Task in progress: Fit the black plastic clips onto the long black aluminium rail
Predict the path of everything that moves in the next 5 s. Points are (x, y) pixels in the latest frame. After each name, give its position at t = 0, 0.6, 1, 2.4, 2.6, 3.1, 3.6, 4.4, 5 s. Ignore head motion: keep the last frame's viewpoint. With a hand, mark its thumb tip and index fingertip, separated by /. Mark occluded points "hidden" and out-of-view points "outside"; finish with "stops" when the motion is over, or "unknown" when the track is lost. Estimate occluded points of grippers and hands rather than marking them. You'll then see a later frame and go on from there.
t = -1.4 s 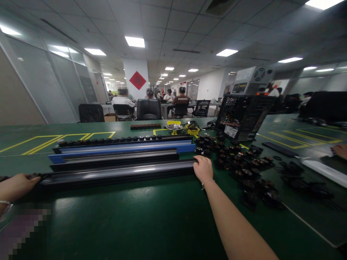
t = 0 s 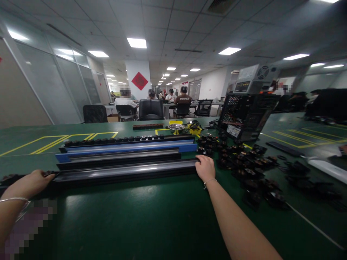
black plastic clip: hidden (50, 174) (53, 174) (58, 173) (59, 173) (59, 173) (64, 172) stops

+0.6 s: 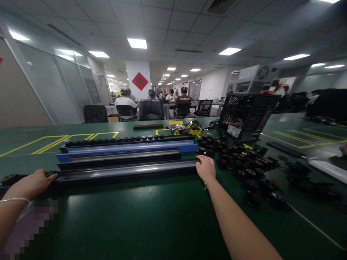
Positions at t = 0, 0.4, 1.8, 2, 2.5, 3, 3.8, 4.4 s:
black plastic clip: (51, 174) (54, 174) (59, 173) (60, 173) (60, 173) (65, 172) stops
left hand: (59, 174)/(49, 182) (62, 172)/(51, 180) (67, 172)/(57, 178) (67, 172)/(57, 178) (67, 173)/(57, 178) (72, 171)/(63, 176) (74, 170)/(65, 175) (74, 170)/(65, 174)

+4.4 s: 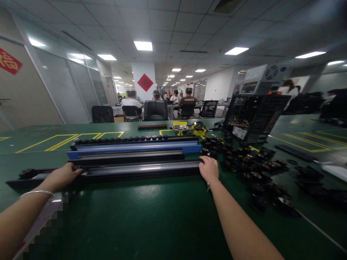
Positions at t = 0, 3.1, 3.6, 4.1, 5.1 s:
black plastic clip: (76, 168) hidden (91, 167) (90, 169) (96, 168)

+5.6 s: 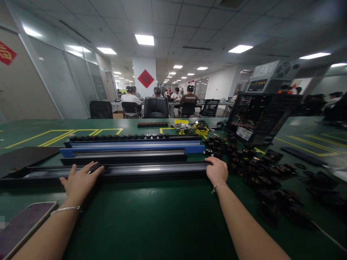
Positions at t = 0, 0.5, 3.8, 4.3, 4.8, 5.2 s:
black plastic clip: (94, 168) (97, 168) (115, 167) (116, 167) (120, 168) (122, 167)
right hand: (212, 167)/(205, 161) (212, 166)/(205, 161) (215, 166)/(211, 159) stops

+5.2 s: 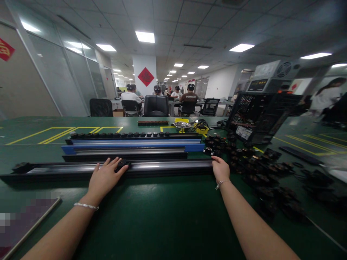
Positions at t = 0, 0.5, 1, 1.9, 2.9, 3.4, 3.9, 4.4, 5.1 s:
black plastic clip: (123, 165) (125, 165) (127, 165) (130, 165) (133, 165) (135, 165) (137, 164) (138, 164) (140, 164)
left hand: (124, 169)/(124, 163) (126, 169)/(125, 164) (129, 169)/(128, 162) (132, 169)/(126, 160) (136, 171)/(129, 160) (138, 172)/(131, 161) (139, 173)/(133, 161) (141, 175)/(134, 162) (141, 175)/(137, 162)

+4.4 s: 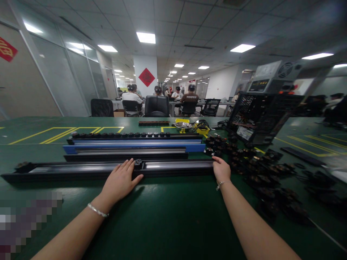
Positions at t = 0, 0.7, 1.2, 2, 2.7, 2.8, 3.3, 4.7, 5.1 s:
black plastic clip: (139, 164) (141, 164) (142, 164) (145, 164) (148, 163) (148, 163) (150, 164) (154, 164) (155, 164)
left hand: (142, 175)/(135, 162) (142, 175)/(138, 162) (142, 177)/(138, 164) (144, 179)/(143, 164) (144, 180)/(145, 164) (145, 180)/(145, 164) (146, 181)/(147, 164) (154, 177)/(152, 164) unknown

